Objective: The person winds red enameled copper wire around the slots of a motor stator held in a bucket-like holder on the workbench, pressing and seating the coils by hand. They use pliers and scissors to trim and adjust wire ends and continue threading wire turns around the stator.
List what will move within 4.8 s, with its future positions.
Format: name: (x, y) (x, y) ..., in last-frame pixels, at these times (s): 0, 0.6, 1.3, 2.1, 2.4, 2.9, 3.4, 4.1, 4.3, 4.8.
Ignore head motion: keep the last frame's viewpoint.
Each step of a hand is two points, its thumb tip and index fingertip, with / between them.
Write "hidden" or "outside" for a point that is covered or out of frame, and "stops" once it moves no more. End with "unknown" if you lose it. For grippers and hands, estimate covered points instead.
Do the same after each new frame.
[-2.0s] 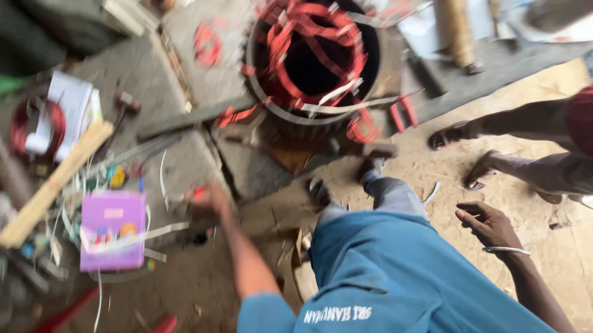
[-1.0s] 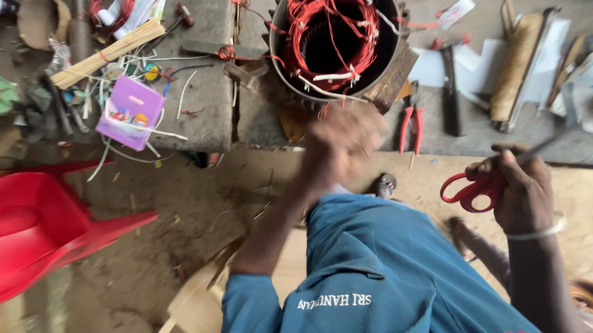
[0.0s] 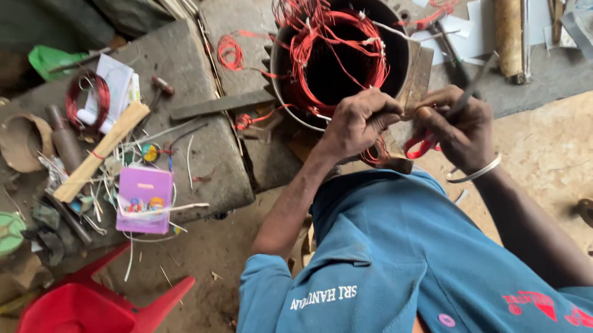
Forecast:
red-handled scissors: (445, 118) (446, 116) (461, 103) (468, 46) (450, 50) (484, 41) (463, 128) (491, 114) (476, 109) (481, 97)
left hand: (400, 119)/(399, 110) (402, 116)/(405, 109) (399, 113)/(404, 110) (408, 114)/(414, 111) (411, 115)/(415, 109) (411, 115)/(416, 110) (413, 126)/(415, 120) (409, 127)/(413, 121) (408, 129)/(412, 122) (397, 131)/(404, 119)
right hand: (429, 110)/(430, 104) (404, 133)/(427, 122) (414, 137)/(442, 120) (435, 94)/(436, 84) (419, 90)/(422, 83) (466, 95)/(466, 89) (431, 136)/(437, 131) (469, 125)/(474, 122) (436, 100)/(444, 102) (418, 149)/(417, 121)

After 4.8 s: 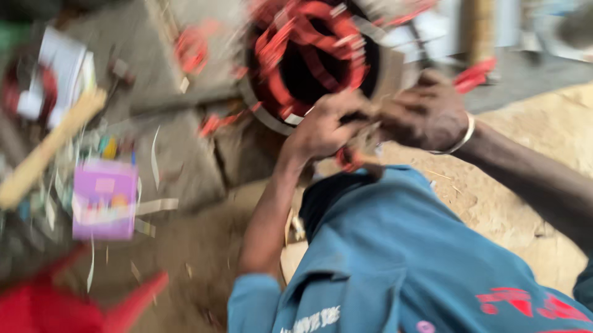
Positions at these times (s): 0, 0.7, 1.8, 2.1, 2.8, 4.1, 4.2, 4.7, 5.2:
red-handled scissors: (445, 93) (425, 125) (378, 81) (341, 66) (416, 121) (379, 125) (379, 123) (399, 93) (347, 63)
left hand: (364, 126)/(372, 114) (332, 122)/(335, 120) (330, 120)/(331, 117) (325, 119)/(328, 115) (323, 112)/(324, 110) (323, 117)/(325, 113) (324, 117)/(326, 115) (325, 116)/(326, 116) (319, 116)/(324, 112)
right hand: (385, 143)/(385, 116) (359, 154)/(379, 133) (340, 151)/(356, 120) (329, 110)/(339, 96) (374, 124)/(378, 119) (332, 133)/(348, 118) (332, 140)/(350, 125) (335, 148)/(357, 116) (337, 133)/(343, 107)

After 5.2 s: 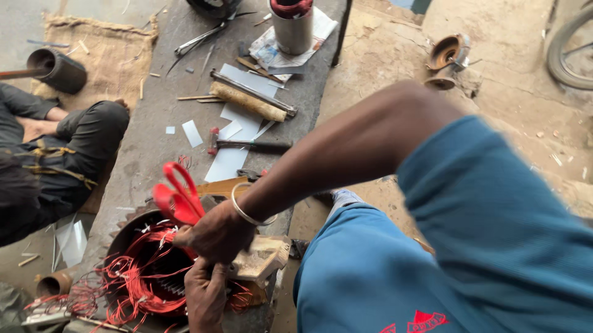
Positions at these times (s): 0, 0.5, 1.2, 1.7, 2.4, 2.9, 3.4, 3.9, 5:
red-handled scissors: (196, 220) (255, 240) (275, 256) (283, 267) (296, 223) (271, 189) (202, 221) (270, 225) (249, 177)
left hand: (225, 260)/(227, 252) (217, 257)/(221, 253) (221, 254)/(225, 252) (224, 252)/(227, 251) (228, 250)/(231, 248) (229, 249)/(231, 248) (229, 254)/(234, 252) (230, 251)/(234, 248) (231, 249)/(234, 247)
right hand: (247, 253)/(228, 240) (213, 268)/(240, 258) (236, 258)/(219, 250) (245, 258)/(233, 237) (263, 250)/(273, 233) (254, 257)/(252, 225) (236, 242)/(232, 229) (235, 261)/(247, 240) (252, 241)/(250, 229)

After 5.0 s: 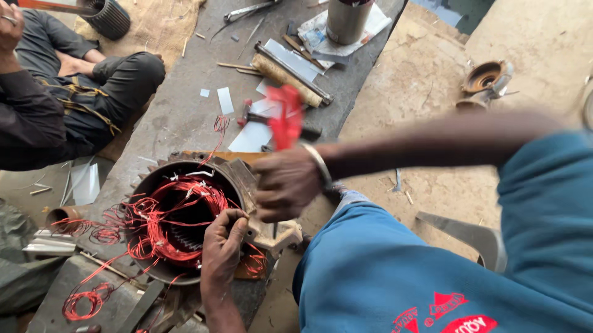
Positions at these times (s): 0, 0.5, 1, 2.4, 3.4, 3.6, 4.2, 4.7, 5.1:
red-handled scissors: (282, 153) (297, 185) (299, 177) (262, 139) (290, 172) (276, 133) (310, 158) (317, 160) (302, 149)
left hand: (246, 219)/(249, 218) (246, 217)/(248, 217) (244, 213)/(247, 214) (258, 209)/(257, 193) (266, 201)/(267, 196) (268, 196)/(268, 191) (263, 195)/(264, 189) stops
right hand: (271, 214)/(272, 203) (266, 212)/(251, 199) (274, 218)/(257, 209) (285, 211)/(273, 203) (282, 211)/(285, 190) (279, 194)/(277, 176) (285, 184)/(285, 178) (284, 179)/(298, 170) (293, 187)/(280, 181)

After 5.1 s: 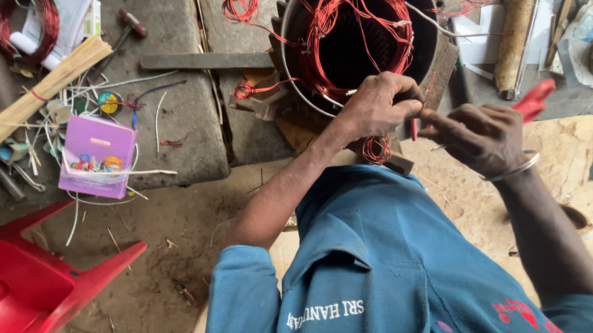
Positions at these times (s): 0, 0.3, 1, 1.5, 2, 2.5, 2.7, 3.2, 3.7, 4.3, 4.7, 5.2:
red-handled scissors: (500, 118) (466, 147) (472, 172) (468, 146) (480, 100) (491, 56) (527, 122) (483, 150) (496, 58) (519, 131) (427, 158) (433, 158)
left hand: (419, 105)/(419, 101) (415, 108)/(415, 105) (419, 111)/(420, 99) (413, 106)/(418, 104) (413, 108)/(416, 103) (418, 109)/(418, 104) (418, 106)/(421, 98) (413, 107)/(410, 99) (413, 110)/(417, 103) (414, 109)/(416, 103) (409, 112)/(410, 105) (407, 121)/(406, 114)
right hand: (436, 133)/(435, 116) (465, 101)/(449, 111) (466, 139)/(453, 148) (444, 122)/(447, 128) (428, 112)/(468, 92) (439, 63)/(468, 66) (460, 116)/(488, 114) (493, 100)/(476, 126) (444, 63)/(465, 41) (472, 121)/(473, 94) (421, 138)/(420, 118) (436, 132)/(425, 141)

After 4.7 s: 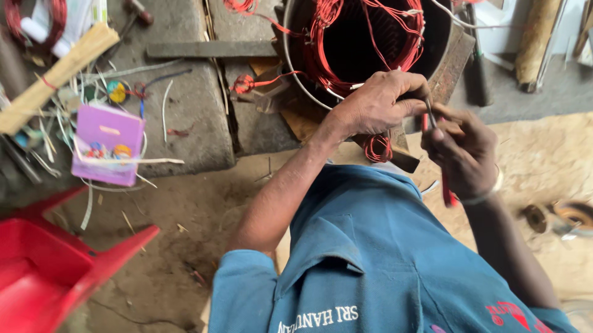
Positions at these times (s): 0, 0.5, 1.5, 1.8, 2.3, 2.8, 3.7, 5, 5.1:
red-handled scissors: (442, 155) (448, 156) (480, 130) (422, 113) (431, 136) (441, 135) (484, 151) (419, 175) (441, 188)
left hand: (425, 107)/(426, 99) (422, 116)/(422, 108) (317, 90)/(320, 90) (309, 80)/(309, 79) (348, 93)/(350, 92) (395, 102)/(397, 97) (413, 105)/(415, 97) (421, 107)/(420, 98) (420, 110)/(420, 101)
right hand: (436, 135)/(436, 112) (453, 128)/(441, 138) (429, 133)/(433, 123) (371, 114)/(379, 108) (387, 120)/(399, 108) (416, 117)/(410, 100) (480, 109)/(463, 133) (445, 131)/(439, 116) (472, 131)/(468, 120)

